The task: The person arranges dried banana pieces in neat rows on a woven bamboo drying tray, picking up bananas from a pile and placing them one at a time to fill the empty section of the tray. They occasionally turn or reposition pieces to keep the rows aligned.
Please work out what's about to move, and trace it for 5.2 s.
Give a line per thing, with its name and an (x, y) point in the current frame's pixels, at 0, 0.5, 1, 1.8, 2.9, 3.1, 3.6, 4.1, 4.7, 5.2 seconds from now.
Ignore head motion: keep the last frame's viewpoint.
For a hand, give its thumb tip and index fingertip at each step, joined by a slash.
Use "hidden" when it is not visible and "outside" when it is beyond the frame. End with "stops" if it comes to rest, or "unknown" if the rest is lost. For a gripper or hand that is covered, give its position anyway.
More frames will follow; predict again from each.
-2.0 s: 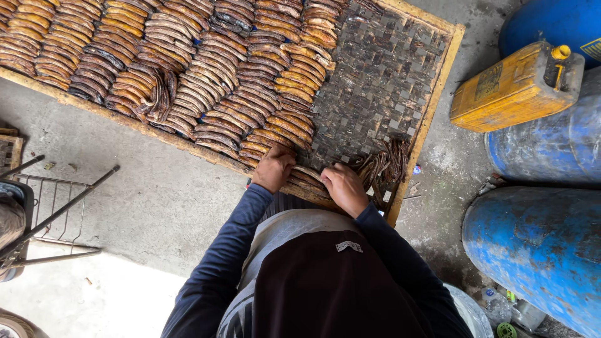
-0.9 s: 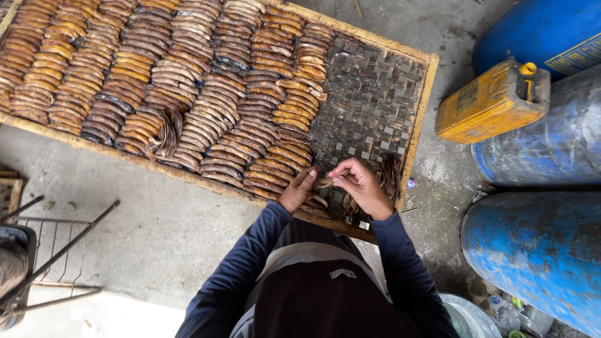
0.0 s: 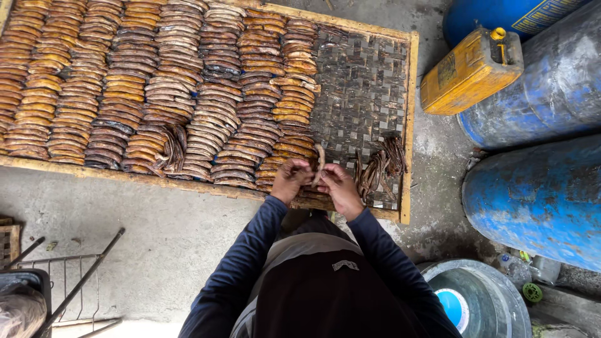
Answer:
pale dried banana piece: (320, 162) (309, 178) (318, 179) (323, 171) (329, 177) stops
dried banana piece: hidden hidden hidden hidden (361, 167) (355, 161) (330, 163) (329, 170) (334, 171) (334, 171)
left hand: (307, 168)/(306, 164) (289, 172)/(291, 167) (300, 171)/(301, 164) (312, 170)/(314, 165) (303, 161)/(304, 156) (324, 166)/(328, 156) (315, 164)/(317, 156) (312, 168)/(312, 165) (314, 172)/(318, 165) (311, 158)/(313, 153)
right hand: (323, 174)/(321, 170) (320, 171)/(317, 167) (334, 178)/(329, 174) (333, 173)/(331, 167) (368, 157)/(372, 151) (361, 159)/(366, 153) (341, 166)/(345, 161) (347, 178)/(346, 176) (345, 155)/(361, 141) (344, 150)/(346, 142)

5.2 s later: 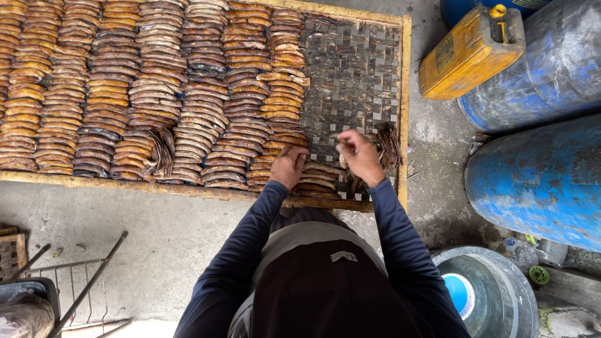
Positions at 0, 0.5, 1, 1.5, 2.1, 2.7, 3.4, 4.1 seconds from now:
dried banana piece: (344, 159) (320, 161) (330, 153) (328, 157) (328, 164) stops
thin pale dried banana piece: hidden hidden hidden hidden hidden (356, 156) (335, 150) (323, 144)
left hand: (304, 155)/(305, 149) (316, 162)/(315, 149) (328, 170)/(325, 150) (321, 148)/(316, 145) (319, 160)/(316, 157) (322, 153)/(322, 149) (326, 160)/(327, 147) (308, 141)/(306, 140)
right hand: (336, 145)/(337, 137) (321, 164)/(319, 152) (332, 152)/(335, 137) (331, 159)/(333, 150) (348, 165)/(346, 159) (357, 145)/(357, 132) (331, 146)/(340, 123) (336, 151)/(333, 144)

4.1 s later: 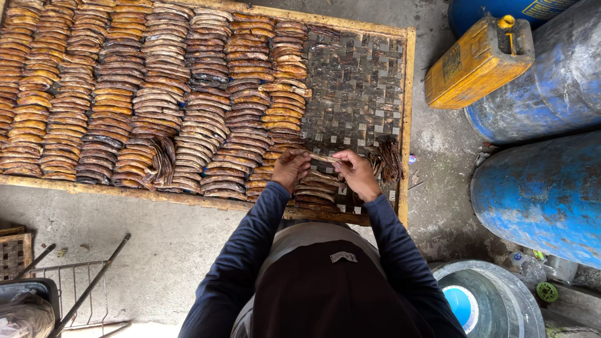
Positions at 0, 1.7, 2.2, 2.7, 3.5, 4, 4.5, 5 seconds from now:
thin pale dried banana piece: (322, 158) (321, 30) (314, 27) (312, 28) (326, 34) stops
curved dried banana piece: hidden hidden hidden hidden hidden (346, 168) (323, 155) (324, 156)
right hand: (335, 165)/(332, 157) (339, 30)/(334, 19) (320, 40)/(314, 27) (321, 40)/(312, 17) (374, 145)/(373, 133) (354, 176)/(350, 167) (322, 166)/(323, 157) (331, 172)/(325, 153)

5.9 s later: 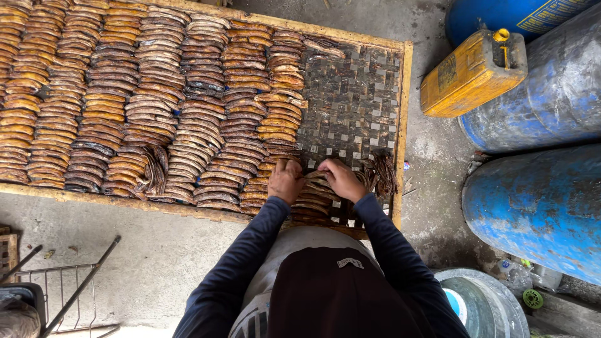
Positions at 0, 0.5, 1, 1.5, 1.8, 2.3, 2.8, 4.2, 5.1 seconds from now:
dried banana piece: hidden hidden (362, 172) (311, 166) (317, 168) stops
dried banana piece: hidden hidden hidden hidden hidden hidden (351, 204) (326, 161) (306, 156)
left hand: (302, 180)/(297, 169) (311, 181)/(314, 175) (307, 177)/(311, 168) (291, 166)/(296, 160) (307, 177)/(310, 168) (315, 178)/(316, 165) (315, 180)/(316, 167) (308, 161)/(307, 156) (287, 151)/(289, 146)
right hand: (322, 173)/(318, 166) (348, 170)/(344, 162) (363, 176)/(367, 167) (326, 178)/(328, 172) (334, 176)/(334, 172) (367, 186)/(357, 182) (358, 206)/(352, 203) (334, 164)/(336, 160) (308, 153)/(309, 151)

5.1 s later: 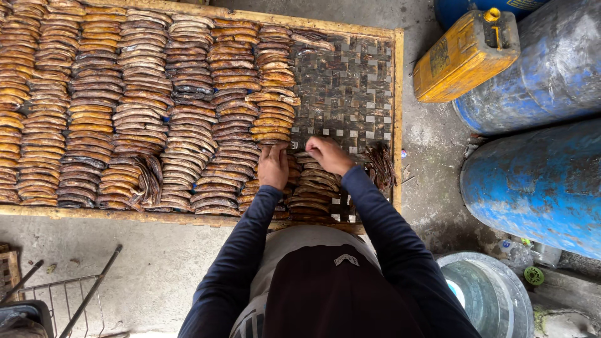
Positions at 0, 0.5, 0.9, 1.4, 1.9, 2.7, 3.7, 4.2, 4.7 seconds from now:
dried banana piece: (302, 154) (315, 155) (316, 155) (316, 155) hidden hidden hidden hidden hidden
dried banana piece: hidden hidden (356, 198) (342, 167) (313, 150) (310, 149) (315, 148) stops
slim dried banana piece: hidden hidden hidden (334, 172) (298, 155) (269, 152) (310, 137) (310, 143) (317, 143)
left hand: (283, 150)/(285, 144) (298, 165)/(300, 152) (300, 164)/(302, 155) (326, 176)/(326, 166) (300, 157)/(301, 156) (273, 154)/(272, 157) (300, 146)/(299, 136) (295, 143)/(291, 134) (290, 145)/(289, 141)
right hand: (304, 151)/(305, 148) (339, 158)/(326, 151) (383, 193)/(358, 187) (347, 178)/(352, 167) (326, 158)/(321, 148) (321, 146)/(320, 144) (318, 141)/(313, 134) (327, 143)/(328, 139) (373, 146)/(372, 140)

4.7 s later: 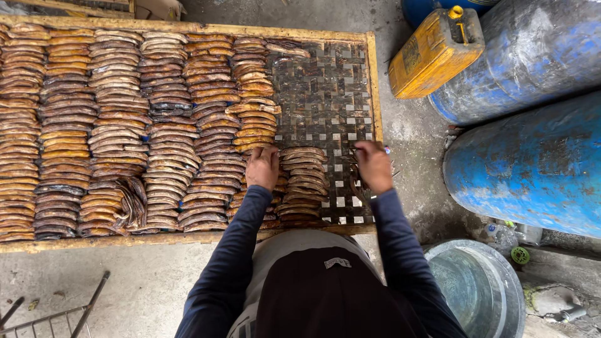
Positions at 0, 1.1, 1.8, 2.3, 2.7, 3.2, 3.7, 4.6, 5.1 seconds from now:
bunch of dark dried banana pieces: (362, 174) (362, 174) (362, 174) (362, 174) (362, 174) (360, 155) (369, 164) (327, 169) (222, 201)
dried banana piece: (358, 155) (318, 175) (320, 177) (298, 143) stops
left hand: (275, 153)/(274, 149) (314, 187)/(316, 181) (323, 195)/(322, 186) (280, 140)/(282, 138) (281, 147)/(282, 142) (290, 159)/(291, 155) (318, 175)/(319, 168) (305, 172)/(311, 165) (253, 186)/(242, 174)
right hand: (357, 147)/(356, 141) (335, 188)/(320, 170) (325, 168)/(326, 164) (312, 140)/(313, 138) (324, 143)/(325, 143) (352, 165)/(361, 147) (364, 157)/(381, 140) (323, 166)/(329, 149) (257, 182)/(249, 167)

